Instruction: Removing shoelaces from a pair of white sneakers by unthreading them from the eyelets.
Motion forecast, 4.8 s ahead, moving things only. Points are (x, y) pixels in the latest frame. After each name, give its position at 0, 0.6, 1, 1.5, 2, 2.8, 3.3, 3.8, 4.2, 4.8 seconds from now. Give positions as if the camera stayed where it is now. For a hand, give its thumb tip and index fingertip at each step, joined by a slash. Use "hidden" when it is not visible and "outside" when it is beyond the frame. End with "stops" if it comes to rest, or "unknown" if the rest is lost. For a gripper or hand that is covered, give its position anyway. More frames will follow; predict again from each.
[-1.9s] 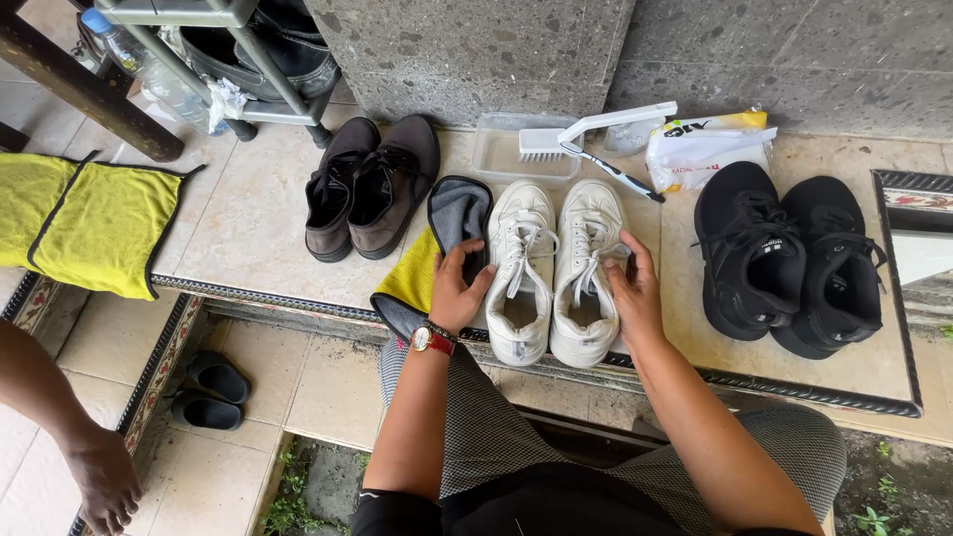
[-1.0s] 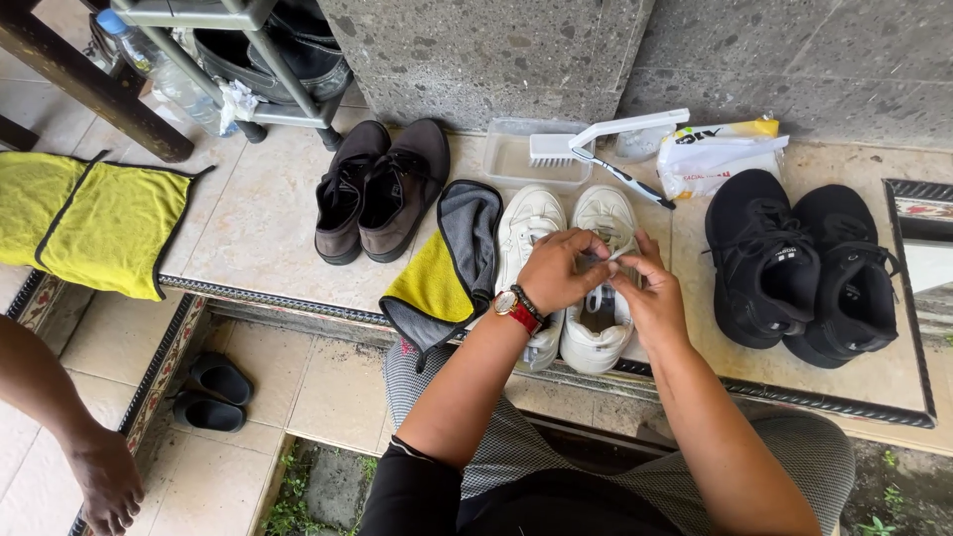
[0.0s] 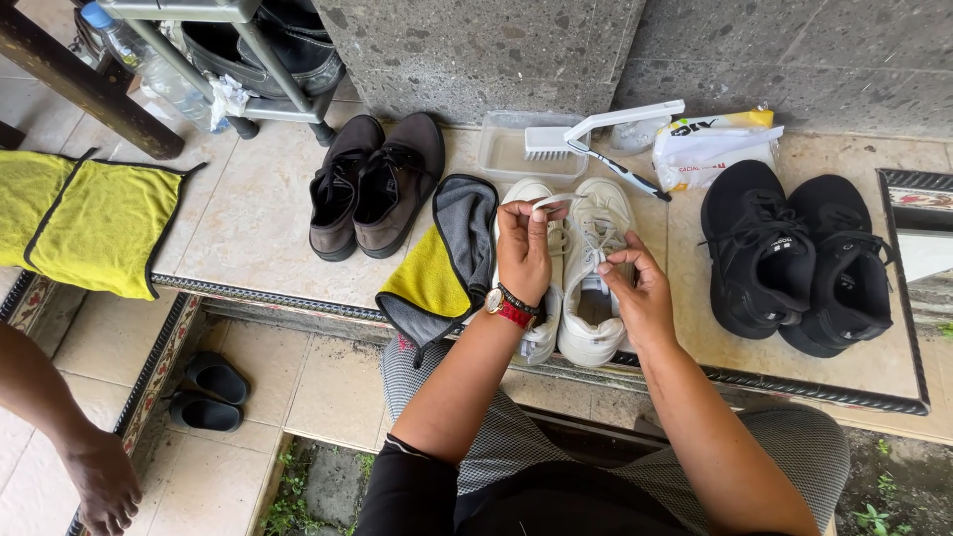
white shoelace: (578, 220) (563, 237) (573, 255) (649, 226) (605, 258) (614, 245) (615, 263) (621, 260) (612, 256) (607, 254)
left hand: (537, 212)/(536, 212) (492, 220)/(492, 221) (518, 218)/(517, 209) (571, 250)/(572, 246) (593, 264)/(593, 256) (568, 232)/(572, 233) (462, 219)/(456, 198) (582, 274)/(594, 216) (578, 269)/(587, 234) (577, 263)/(596, 242)
right hand: (601, 267)/(610, 258) (593, 272)/(605, 261) (598, 269)/(607, 261) (726, 221)/(726, 224) (627, 255)/(629, 242) (666, 244)/(661, 238) (787, 236)/(791, 214) (608, 293)/(642, 237) (612, 281)/(633, 240) (625, 279)/(644, 248)

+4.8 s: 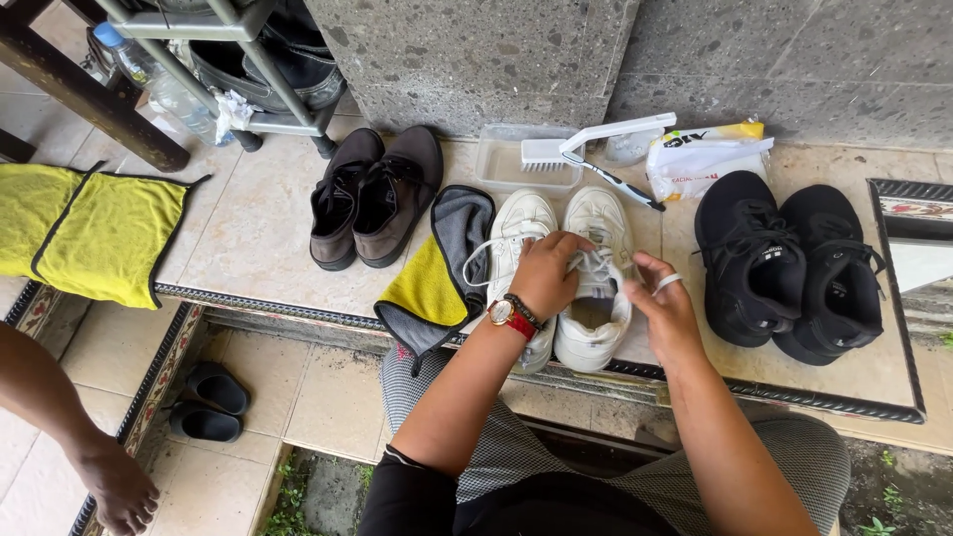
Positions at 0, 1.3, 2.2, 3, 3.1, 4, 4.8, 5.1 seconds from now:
left hand: (572, 271)/(591, 250) (595, 254)/(595, 252) (599, 281)/(595, 265) (563, 262)/(580, 237) (583, 277)/(603, 261) (576, 243)/(577, 246) (602, 273)/(599, 270) (589, 258)/(584, 258)

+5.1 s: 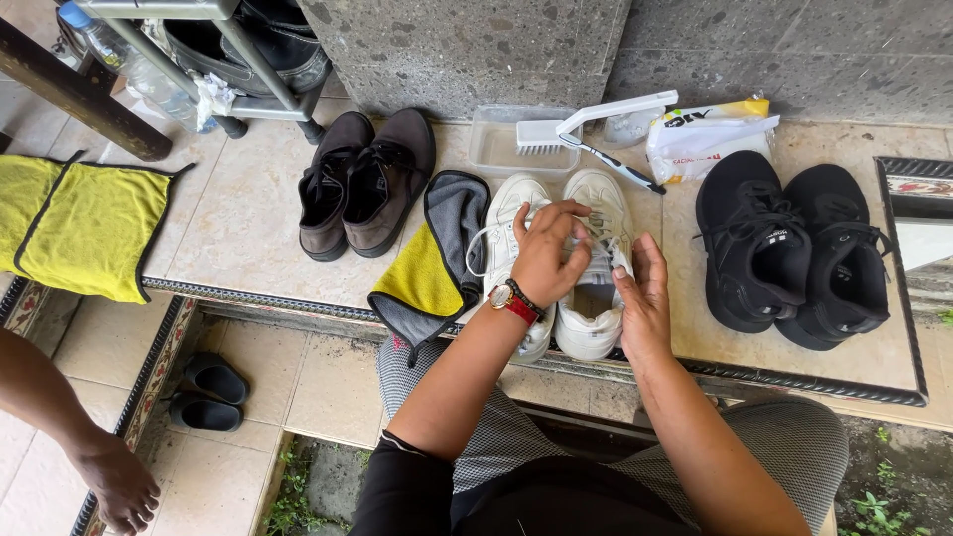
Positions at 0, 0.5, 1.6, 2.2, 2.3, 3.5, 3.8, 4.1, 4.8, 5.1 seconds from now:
white shoelace: (596, 234) (594, 238) (585, 237) (584, 246) (573, 242) (602, 244) (604, 243) (596, 246) (604, 243) (612, 251)
left hand: (588, 243)/(582, 243) (597, 253)/(572, 240) (557, 253)/(567, 226) (510, 214)/(524, 209) (486, 215)/(503, 203) (545, 221)/(558, 215) (558, 226)/(567, 213) (569, 228)/(574, 217) (589, 272)/(587, 227) (577, 261)/(585, 225)
right hand: (616, 270)/(646, 235) (621, 266)/(626, 236) (592, 253)/(595, 249) (648, 225)/(651, 215) (617, 243)/(623, 220) (656, 222)/(660, 222) (636, 227)/(648, 218) (588, 262)/(596, 245) (627, 232)/(627, 230) (648, 221)/(652, 222)

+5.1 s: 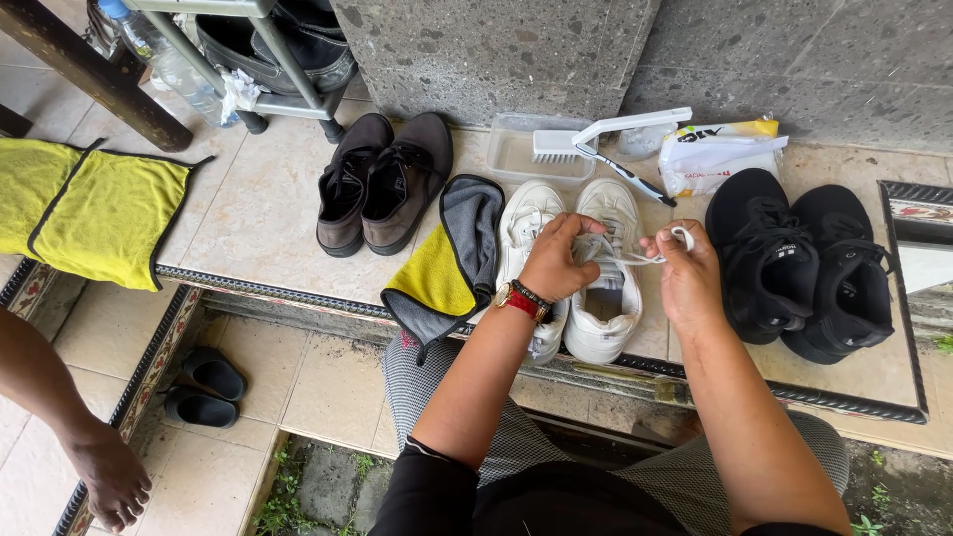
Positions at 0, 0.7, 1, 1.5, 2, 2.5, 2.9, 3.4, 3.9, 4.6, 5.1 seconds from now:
white sneaker: (524, 234) (524, 234) (524, 234) (524, 234) (542, 273) (537, 247) stops
white shoelace: (625, 258) (611, 246) (611, 244) (611, 241) (611, 241) (611, 241) (634, 247) (607, 231) (634, 251) (622, 234) (621, 252)
left hand: (591, 266)/(600, 231) (592, 273)/(600, 232) (580, 261)/(592, 232) (583, 259)/(588, 225) (520, 273)/(543, 239) (566, 259)/(584, 220) (617, 248)/(623, 244) (568, 209)/(563, 202) (620, 265)/(623, 251) (605, 222)/(603, 216) (621, 262)/(618, 248)
right hand: (662, 229)/(666, 231) (605, 277)/(637, 217) (647, 275)/(660, 246) (622, 281)/(646, 254) (629, 281)/(643, 250) (629, 276)/(651, 249) (647, 266)/(654, 255) (638, 266)/(658, 251) (635, 266)/(661, 248) (634, 268)/(654, 249) (634, 270)/(647, 255)

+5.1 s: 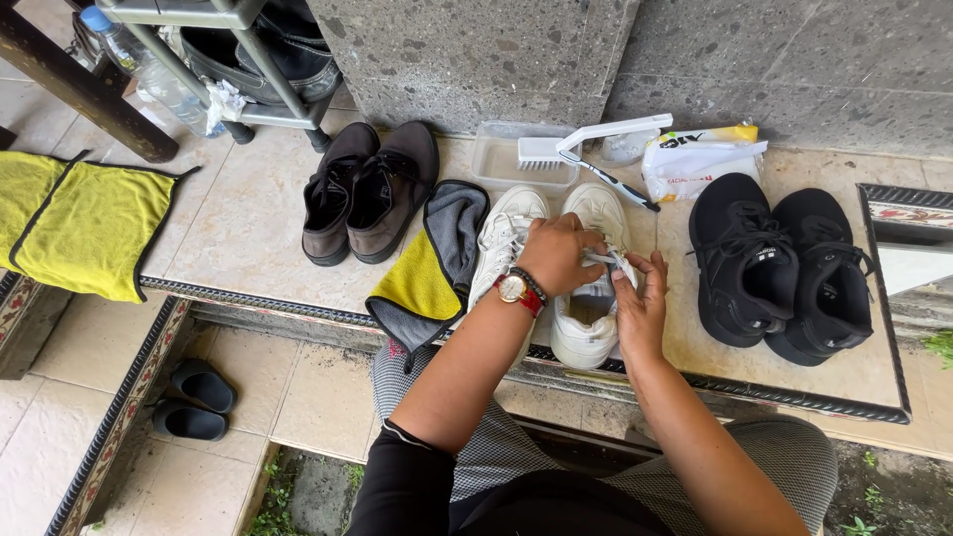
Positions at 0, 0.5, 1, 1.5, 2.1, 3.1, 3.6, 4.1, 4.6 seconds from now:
white shoelace: (602, 256) (599, 238) (601, 246) (605, 260) (600, 261) (590, 243) (565, 233) (597, 244) (606, 245)
left hand: (603, 266)/(600, 252) (596, 229)/(591, 230) (606, 254)/(604, 235) (608, 267)/(606, 259) (599, 272)/(599, 263) (598, 259)/(581, 238) (511, 179)/(511, 176) (585, 278)/(588, 256) (606, 248)/(605, 241)

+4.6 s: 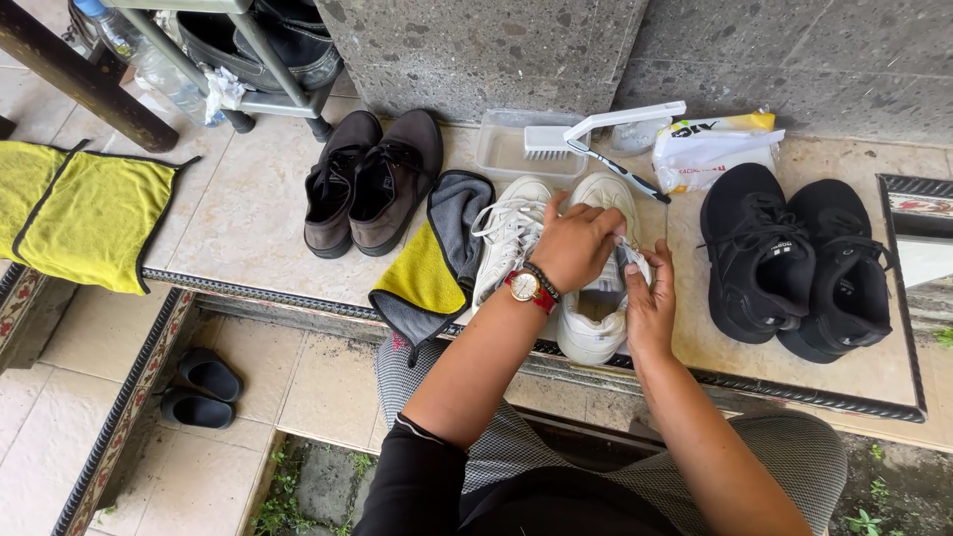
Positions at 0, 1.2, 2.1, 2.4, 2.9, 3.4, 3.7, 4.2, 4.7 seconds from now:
white shoelace: (615, 238) (614, 245) (572, 227) (585, 233) (593, 237) (622, 235) (642, 234) (598, 243) (597, 235)
left hand: (615, 240)/(614, 234) (593, 268)/(582, 242) (538, 182)/(551, 174) (530, 181)/(534, 170) (536, 179)/(543, 174) (576, 211)/(576, 202) (579, 226)/(582, 221) (595, 264)/(587, 230) (586, 249)/(583, 224)
right hand: (629, 265)/(636, 254) (635, 237)/(640, 220) (595, 254)/(610, 226) (601, 266)/(602, 244) (606, 248)/(608, 242) (673, 214)/(675, 214) (740, 200)/(743, 200) (603, 258)/(604, 237) (602, 251)/(610, 246)

